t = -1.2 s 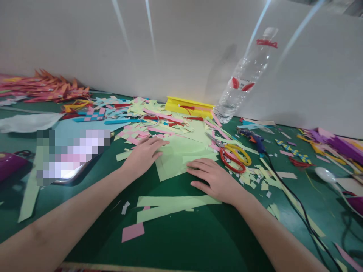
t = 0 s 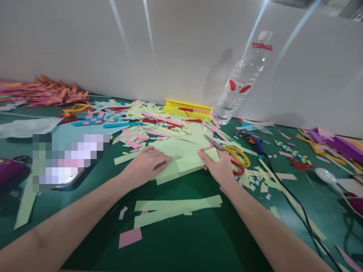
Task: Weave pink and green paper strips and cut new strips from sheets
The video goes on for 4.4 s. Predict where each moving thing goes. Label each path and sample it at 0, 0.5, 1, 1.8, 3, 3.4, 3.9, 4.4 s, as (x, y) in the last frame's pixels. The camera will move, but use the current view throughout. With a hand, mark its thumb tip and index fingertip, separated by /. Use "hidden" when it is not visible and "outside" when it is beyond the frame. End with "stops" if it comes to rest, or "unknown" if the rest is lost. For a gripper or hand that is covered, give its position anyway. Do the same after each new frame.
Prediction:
light green paper strip: (130, 156) (130, 156) (136, 154) (143, 151) (164, 154) (171, 157) (170, 157) (170, 150)
wide light green paper strip: (190, 161) (189, 159) (195, 142) (192, 141) stops
left hand: (170, 163)/(174, 161) (173, 170)/(177, 157) (146, 138)/(149, 133) (135, 154)/(132, 153) (147, 157)/(150, 156) (147, 156)/(150, 152) (144, 150)/(145, 138) (137, 144)/(136, 136)
right hand: (199, 151)/(199, 155) (201, 148)/(197, 149) (206, 147)/(212, 138) (186, 169)/(182, 168) (186, 164)/(186, 144) (182, 169)/(184, 162) (186, 166)/(187, 161) (194, 153)/(197, 168)

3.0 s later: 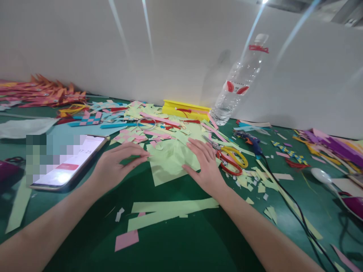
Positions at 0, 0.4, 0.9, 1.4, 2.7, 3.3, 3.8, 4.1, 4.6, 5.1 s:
light green paper strip: (169, 206) (169, 206) (169, 206) (169, 206) (158, 216) (173, 164) (183, 187) (182, 182) (166, 188) (171, 201)
light green paper strip: (174, 212) (174, 212) (174, 212) (174, 212) (174, 212) (175, 219) (180, 195) stops
light green paper strip: (162, 155) (168, 158) (167, 158) (167, 151) (172, 180) (188, 148) (181, 209) (173, 194) (175, 176) (184, 170)
left hand: (144, 158)/(148, 157) (144, 156)/(148, 152) (142, 150)/(143, 138) (134, 145)/(134, 136) (139, 150)/(142, 145) (163, 244)/(169, 210) (162, 181)/(173, 171) (163, 211)/(178, 175) (159, 181)/(165, 173) (159, 178)/(163, 173)
right hand: (184, 165)/(184, 145) (180, 170)/(181, 163) (184, 167)/(185, 162) (192, 154)/(195, 169) (188, 193)/(190, 193) (194, 163)/(202, 167) (196, 195)/(196, 192) (189, 185)/(189, 183) (195, 183)/(200, 184) (210, 154)/(210, 160)

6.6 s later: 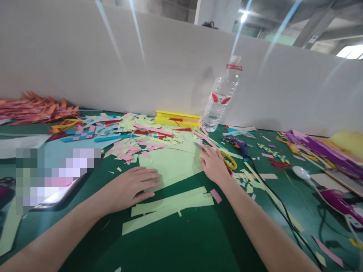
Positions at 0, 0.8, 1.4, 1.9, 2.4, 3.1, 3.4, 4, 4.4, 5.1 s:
light green paper sheet: (169, 166) (166, 173) stops
narrow pink paper strip: hidden hidden (190, 150) (188, 153) (181, 156) (182, 157) (178, 155) (170, 155) stops
left hand: (153, 192)/(162, 186) (150, 180)/(148, 184) (149, 181)/(148, 186) (148, 182)/(146, 188) (149, 184)/(149, 187) stops
right hand: (201, 157)/(199, 151) (193, 159)/(188, 156) (192, 159)/(186, 156) (192, 160)/(189, 163) (191, 162)/(185, 160) (195, 160)/(192, 158) (191, 164)/(187, 162) (178, 159)/(178, 153) (175, 153)/(176, 149) (183, 142)/(180, 144)

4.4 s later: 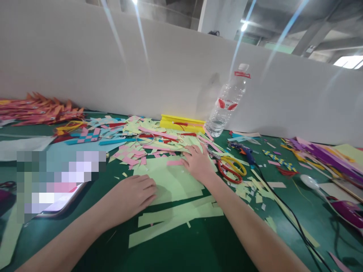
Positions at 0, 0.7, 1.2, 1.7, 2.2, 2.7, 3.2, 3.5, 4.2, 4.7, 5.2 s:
pink paper sheet: hidden hidden (170, 138) (169, 136) (173, 131) (175, 111) (179, 101) (183, 135) (183, 142) (179, 123) (200, 117)
pink paper sheet: hidden hidden hidden hidden hidden hidden (184, 81) (166, 145) (167, 151) (177, 143) (189, 133)
right hand: (181, 158)/(182, 154) (189, 147)/(186, 149) (193, 145)/(187, 145) (193, 139)/(190, 139) (207, 128)/(204, 127) (215, 104)/(214, 104) (210, 92)/(204, 92) (187, 149)/(184, 150) (192, 156)/(191, 161) (202, 126)/(208, 138) (211, 132)/(213, 131)

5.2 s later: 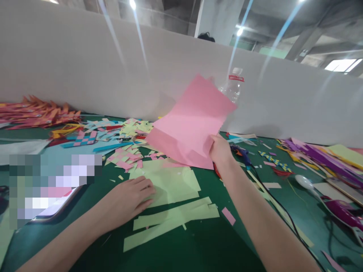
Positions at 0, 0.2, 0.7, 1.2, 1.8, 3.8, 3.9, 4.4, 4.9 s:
pink paper sheet: (196, 119) (187, 141) (170, 156) (169, 157) (175, 166) (178, 164) (180, 162) stops
left hand: (151, 197)/(155, 197) (151, 197)/(156, 196) (149, 183)/(151, 184) (146, 170)/(138, 180) (142, 174)/(149, 189) (157, 183)/(150, 191) (158, 183)/(154, 190) (152, 171)/(154, 180) (160, 188)/(150, 196)
right hand: (207, 134)/(208, 133) (197, 154)/(197, 143) (189, 163)/(190, 163) (183, 167)/(181, 172) (197, 169)/(199, 157) (185, 172)/(187, 168) (187, 171)/(190, 164) (188, 171)/(194, 159) (186, 172)/(192, 161)

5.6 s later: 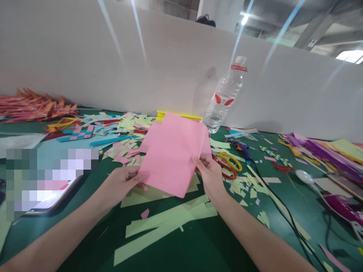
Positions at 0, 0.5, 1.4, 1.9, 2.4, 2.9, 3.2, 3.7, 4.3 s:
pink paper sheet: (172, 155) (173, 154) (173, 154) (176, 159) (175, 164) (175, 166) stops
left hand: (150, 177)/(148, 180) (152, 177)/(148, 181) (148, 167)/(144, 180) (149, 172)/(139, 184) (149, 172)/(142, 184) (151, 177)/(141, 188) stops
right hand: (193, 156)/(193, 156) (193, 157)/(194, 156) (196, 156)/(195, 155) (182, 167)/(184, 166) (191, 158)/(190, 157) (199, 151)/(196, 157) (198, 153)/(203, 162) (208, 148)/(208, 162) (210, 147)/(208, 152)

